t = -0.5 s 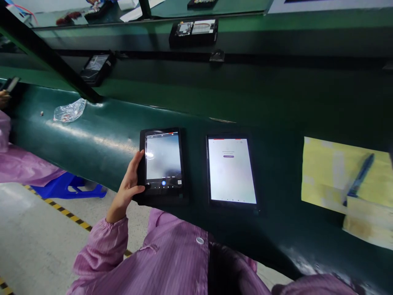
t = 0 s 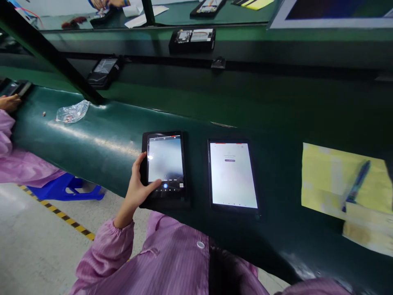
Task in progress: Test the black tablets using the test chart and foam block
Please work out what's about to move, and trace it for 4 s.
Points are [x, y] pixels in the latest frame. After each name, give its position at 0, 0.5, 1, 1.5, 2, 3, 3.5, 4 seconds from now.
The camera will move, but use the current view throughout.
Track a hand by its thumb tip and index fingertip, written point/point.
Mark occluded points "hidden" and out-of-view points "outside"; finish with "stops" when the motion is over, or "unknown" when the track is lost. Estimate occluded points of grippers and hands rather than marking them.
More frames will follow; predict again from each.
black tablet: [165, 165] [166, 165] [169, 166] [169, 167] [166, 167] [144, 155] stops
left hand: [154, 178]/[143, 154] [156, 166]/[144, 149] [154, 131]/[156, 128] [156, 131]/[161, 133] [158, 150]/[157, 130] [155, 191]/[165, 182] [206, 148]/[207, 141] [208, 148]/[207, 143]

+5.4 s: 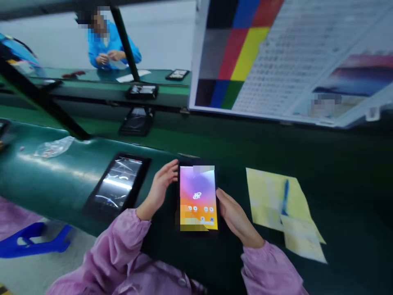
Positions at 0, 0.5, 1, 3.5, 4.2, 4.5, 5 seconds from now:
black tablet: [198, 197] [235, 178] [297, 157] [224, 158] [233, 157] [236, 154] [246, 154]
left hand: [175, 171]/[176, 161] [218, 219]/[200, 156] [234, 217]/[209, 146] [217, 209]/[210, 165] [220, 211]/[213, 170] [223, 215]/[209, 170] [224, 213]/[229, 178]

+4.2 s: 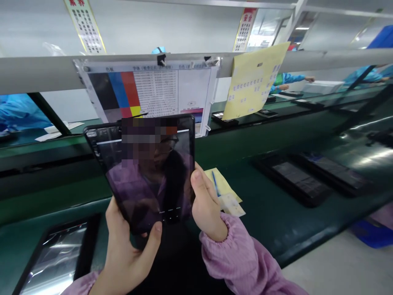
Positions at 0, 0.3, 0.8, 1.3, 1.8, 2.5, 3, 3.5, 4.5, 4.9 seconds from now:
black tablet: [149, 174] [150, 171] [151, 169] [170, 161] [163, 163] [160, 164] [160, 164] [160, 164] [159, 167] [159, 178]
left hand: [154, 216]/[138, 189] [157, 217]/[137, 190] [156, 215]/[142, 189] [159, 219]/[130, 181] [157, 217]/[146, 196] [156, 214]/[150, 196] [157, 214]/[150, 196] [158, 213]/[144, 194] [160, 218]/[129, 181] [139, 231]/[120, 192]
right hand: [197, 167]/[179, 157] [195, 168]/[180, 158] [195, 166]/[180, 157] [198, 165]/[187, 155] [195, 164]/[179, 154] [194, 165]/[179, 156] [195, 166]/[183, 156] [194, 163]/[174, 158] [196, 169]/[186, 156] [191, 167]/[180, 163]

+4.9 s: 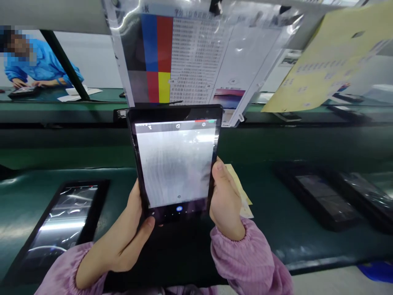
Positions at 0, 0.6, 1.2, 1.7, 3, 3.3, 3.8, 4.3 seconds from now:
white foam block: [246, 210] [246, 210] [225, 194] [182, 172] [169, 171] [169, 171] [169, 171] hidden
black tablet: [177, 164] [159, 216] [155, 213] stops
left hand: [149, 211]/[135, 169] [137, 223]/[138, 213] [142, 236]/[136, 210] [144, 236]/[133, 207] [155, 232]/[133, 207] [155, 235]/[133, 206] [154, 240]/[134, 205] [155, 239]/[133, 206]
right hand: [217, 160]/[202, 153] [196, 188]/[192, 181] [219, 193]/[226, 181] [183, 182]/[187, 165] [170, 178]/[169, 167] [169, 178]/[169, 167] [170, 178]/[169, 167] [184, 187]/[180, 179]

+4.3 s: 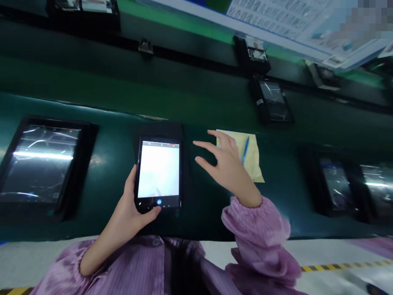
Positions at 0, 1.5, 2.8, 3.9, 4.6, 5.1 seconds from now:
black tablet: [159, 173] [167, 138] [181, 99] [198, 106] [211, 107] [219, 110]
black tablet in tray: [273, 101] [300, 96] [334, 98] [331, 102] stops
left hand: [157, 201]/[134, 165] [161, 166]/[143, 143] [171, 77]/[169, 69] [191, 84]/[191, 74] [204, 90]/[205, 80] [211, 91]/[212, 80]
right hand: [200, 155]/[195, 143] [313, 90]/[308, 96] [341, 101]/[336, 102] [332, 115]/[322, 114] [333, 116]/[322, 115] [318, 119]/[320, 117]

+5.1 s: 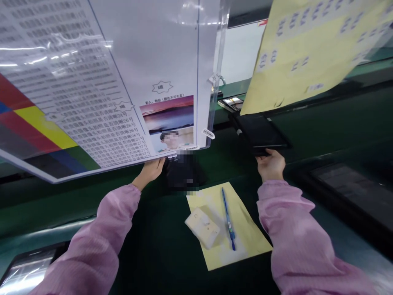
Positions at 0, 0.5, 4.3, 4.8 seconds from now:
black tablet in tray: [260, 132] [260, 132] [127, 264] [122, 273]
left hand: [167, 161]/[166, 153] [167, 163]/[164, 155] [91, 235]/[104, 219] [120, 224]/[127, 217]

